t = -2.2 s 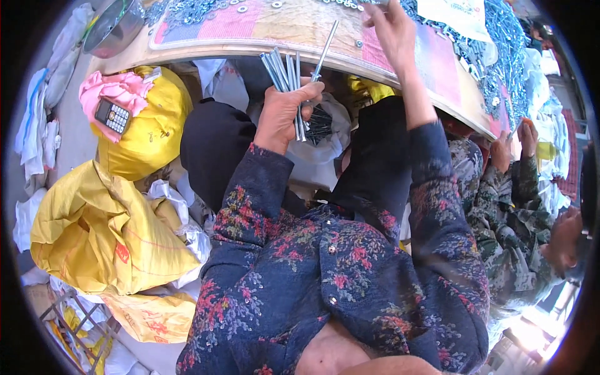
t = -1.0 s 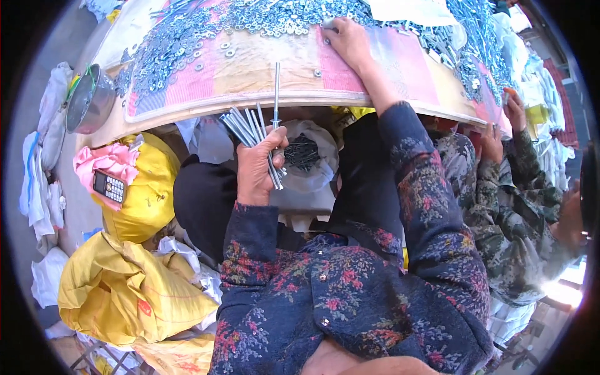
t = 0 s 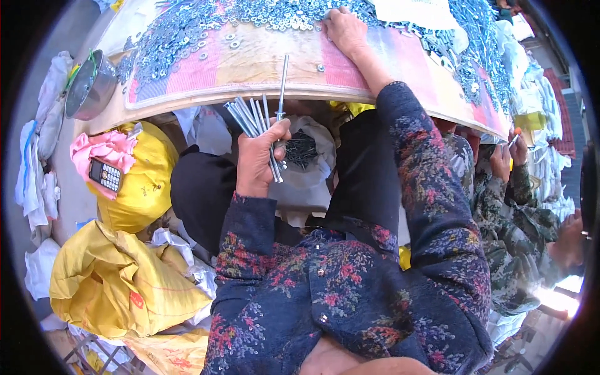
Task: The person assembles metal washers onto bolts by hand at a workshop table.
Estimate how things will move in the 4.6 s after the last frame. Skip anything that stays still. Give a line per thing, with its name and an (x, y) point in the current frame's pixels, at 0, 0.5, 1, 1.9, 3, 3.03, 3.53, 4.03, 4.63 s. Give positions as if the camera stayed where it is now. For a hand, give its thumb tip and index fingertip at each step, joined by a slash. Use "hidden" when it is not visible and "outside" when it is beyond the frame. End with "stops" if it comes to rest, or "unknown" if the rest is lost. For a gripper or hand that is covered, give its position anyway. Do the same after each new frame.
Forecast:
bundle of long steel bolts: (257, 127) (258, 125) (262, 127) (253, 130) (244, 127) (239, 127) (228, 125) (215, 133) (225, 144)
long steel bolt: (283, 87) (286, 88) (291, 92) (282, 91) (265, 84) (259, 83) (239, 81) (224, 93) (240, 102)
left hand: (285, 123)/(282, 121) (288, 124)/(284, 122) (291, 129)/(288, 125) (283, 130)/(278, 126) (274, 125)/(270, 121) (270, 123)/(267, 119) (254, 117)/(254, 110) (248, 119)/(247, 119) (249, 144)/(256, 139)
right hand: (324, 21)/(331, 21) (323, 31)/(326, 32) (298, 63)/(302, 65) (332, 37)/(340, 32) (269, 96)/(282, 93) (271, 93)/(283, 90) (241, 159)/(238, 143) (241, 161)/(240, 155) (262, 106)/(248, 96)

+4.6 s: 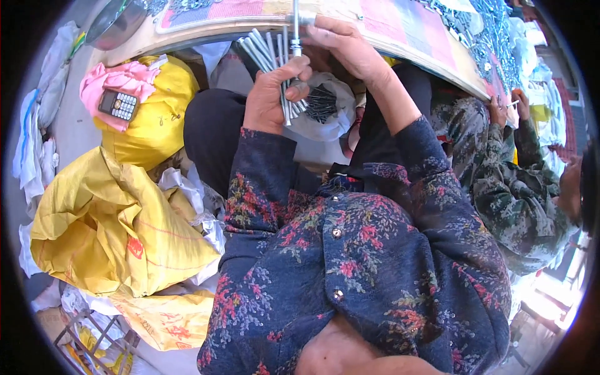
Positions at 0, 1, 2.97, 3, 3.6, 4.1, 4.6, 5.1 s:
bundle of long steel bolts: (272, 61) (310, 90) (327, 53) (327, 51) (320, 55) (297, 52) (278, 58) (252, 55)
long steel bolt: (295, 23) (337, 53) hidden hidden hidden hidden hidden hidden
long steel bolt: hidden hidden (360, 37) (360, 37) (355, 37) (333, 31) (306, 34) (278, 16)
short metal sleeve: hidden hidden hidden hidden (382, 18) (343, 8) (305, 26) (278, 39)
left hand: (298, 61)/(303, 61) (329, 89)/(338, 92) (351, 59)/(353, 67) (352, 59)/(354, 67) (346, 60)/(344, 70) (326, 59)/(326, 69) (307, 61)/(309, 67) (281, 43)/(288, 43)
right hand: (315, 30)/(299, 24) (338, 79)/(321, 71) (415, 9)/(419, 10) (416, 9)/(420, 11) (391, 16)/(387, 22) (340, 1)/(350, 9) (302, 15)/(305, 17) outside

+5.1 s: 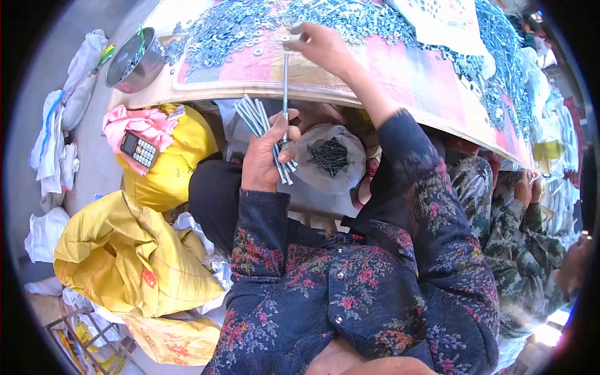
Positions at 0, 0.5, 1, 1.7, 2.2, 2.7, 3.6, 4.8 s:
bundle of long steel bolts: (260, 127) (290, 117) (321, 125) (311, 109) (320, 115) (310, 124) (305, 121) (269, 121)
long steel bolt: (285, 84) (321, 87) (353, 100) (341, 83) (356, 90) (347, 98) (331, 92) (289, 80)
short metal sleeve: (285, 111) (315, 113) (346, 124) (337, 104) (347, 113) (338, 120) hidden hidden
left hand: (286, 116)/(296, 113) (317, 115)/(321, 116) (343, 127)/(351, 129) (337, 111)/(341, 114) (349, 122)/(351, 124) (340, 128)/(338, 125) (328, 129)/(322, 126) (296, 116)/(296, 112)
right hand: (293, 48)/(302, 45) (331, 58)/(323, 63) (364, 75)/(361, 76) (368, 38)/(374, 38) (370, 64)/(364, 70) (386, 67)/(384, 63) (353, 69)/(354, 66) (306, 115)/(305, 103)

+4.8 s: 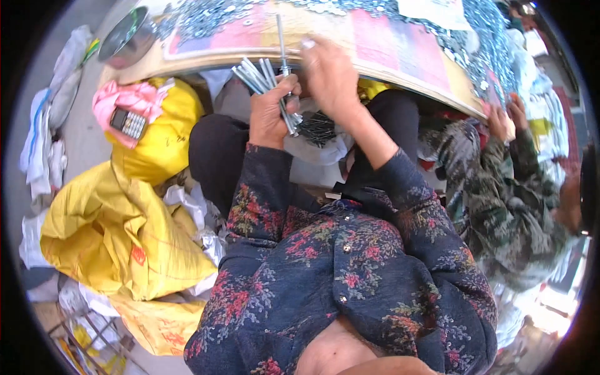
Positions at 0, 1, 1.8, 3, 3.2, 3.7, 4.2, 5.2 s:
bundle of long steel bolts: (262, 84) hidden (267, 90) (331, 83) (323, 82) (315, 82) (303, 80) (318, 89)
long steel bolt: (282, 45) hidden (304, 68) hidden hidden hidden hidden hidden
long steel bolt: hidden hidden hidden (370, 75) (363, 74) (353, 67) (347, 64) (337, 66)
short metal sleeve: hidden hidden hidden hidden hidden (384, 32) (356, 43) (334, 90)
left hand: (289, 78)/(288, 75) (300, 94)/(299, 92) (295, 98)/(291, 107) (354, 98)/(351, 104) (347, 97)/(345, 103) (343, 93)/(343, 97) (333, 90)/(333, 95) (333, 97)/(338, 99)
right hand: (301, 73)/(299, 63) (290, 98)/(288, 95) (302, 95)/(305, 92) (430, 28)/(428, 32) (421, 19)/(423, 22) (394, 29)/(387, 29) (365, 35)/(360, 36) (426, 29)/(427, 32)

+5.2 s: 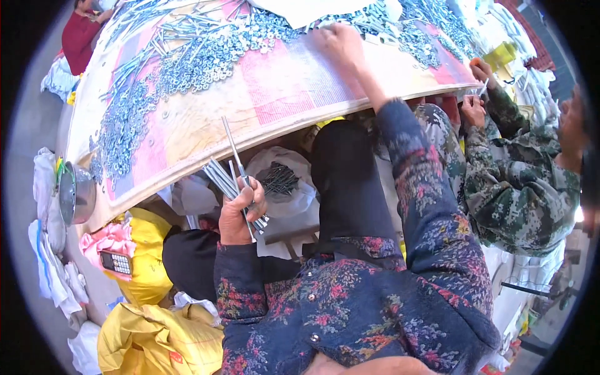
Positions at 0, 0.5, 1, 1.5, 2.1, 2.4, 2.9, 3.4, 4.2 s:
bundle of long steel bolts: (228, 186) (218, 183) (195, 189) (160, 214) (188, 188) (204, 180) (215, 176) (211, 177) (211, 179)
long steel bolt: (234, 150) (233, 147) (202, 148) (149, 177) (193, 148) (216, 140) (233, 139) (228, 135) (231, 139)
short metal sleeve: (244, 176) (239, 170) (213, 171) (161, 188) (203, 170) (225, 165) (239, 162) stops
left hand: (244, 187)/(253, 181) (240, 175)/(246, 167) (217, 178)/(222, 170) (168, 194)/(174, 188) (208, 177)/(212, 169) (230, 174)/(234, 164) (245, 167)/(241, 169) (240, 169)/(239, 169) (241, 174)/(240, 174)
right hand: (320, 31)/(324, 31) (304, 33)/(314, 34) (191, 117)/(195, 128) (172, 159)/(166, 154) (186, 112)/(192, 121) (208, 103)/(208, 115) (229, 105)/(239, 104) (259, 58)/(267, 49) (224, 105)/(225, 106)

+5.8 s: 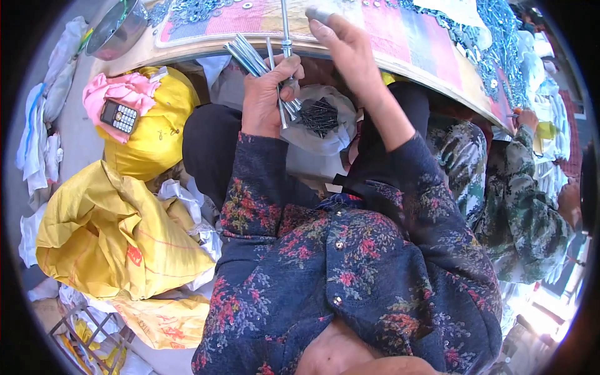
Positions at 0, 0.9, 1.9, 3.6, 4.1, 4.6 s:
bundle of long steel bolts: (257, 64) (310, 83) (305, 75) (255, 69) (267, 70) (246, 66)
long steel bolt: hidden (321, 104) (343, 60) (287, 38) (301, 53) (274, 29)
short metal sleeve: hidden hidden hidden (292, 7) (303, 44) (275, 54)
left hand: (289, 61)/(289, 60) (333, 95)/(335, 105) (333, 85)/(336, 92) (287, 69)/(292, 79) (302, 76)/(305, 85) (276, 59)/(286, 60)
right hand: (304, 41)/(299, 40) (342, 70)/(338, 73) (415, 20)/(416, 16) (304, 5)/(303, 8) (302, 31)/(298, 33) outside

